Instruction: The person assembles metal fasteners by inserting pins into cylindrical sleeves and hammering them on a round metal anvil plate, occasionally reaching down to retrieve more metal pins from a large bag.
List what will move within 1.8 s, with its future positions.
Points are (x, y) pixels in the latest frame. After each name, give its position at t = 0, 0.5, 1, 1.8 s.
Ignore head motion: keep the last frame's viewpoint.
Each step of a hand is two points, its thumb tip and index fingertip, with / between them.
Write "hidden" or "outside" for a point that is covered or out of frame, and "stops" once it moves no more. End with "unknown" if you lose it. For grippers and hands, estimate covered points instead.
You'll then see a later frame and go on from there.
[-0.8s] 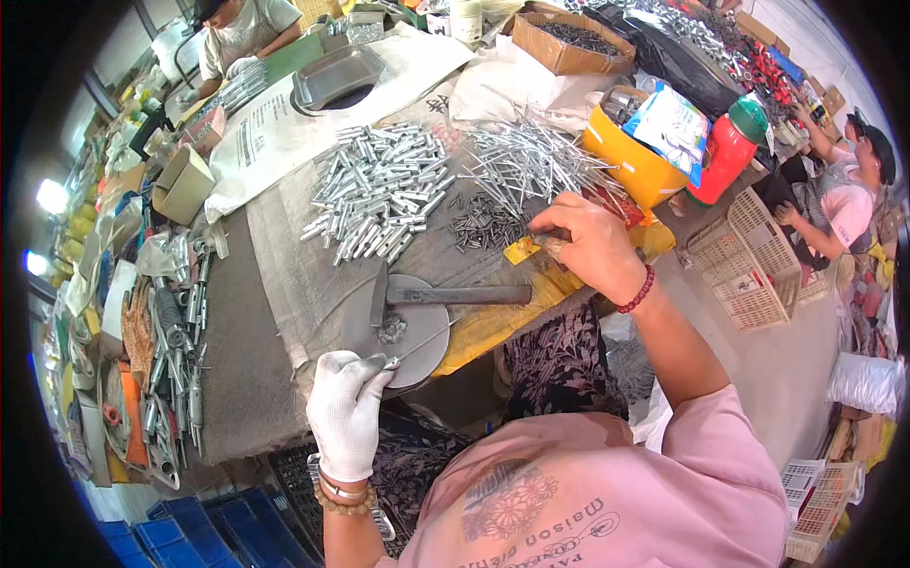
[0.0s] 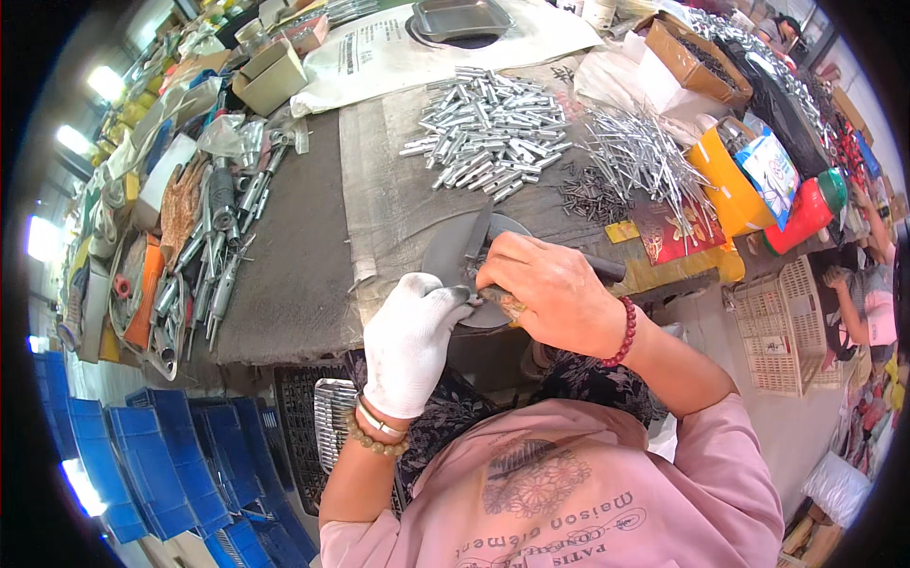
dark metal hammer: (523, 243) (523, 243) (523, 243) (519, 275)
right hand: (509, 297)/(493, 287) (496, 301)/(494, 294) (493, 300)/(489, 294) (574, 308)/(525, 277)

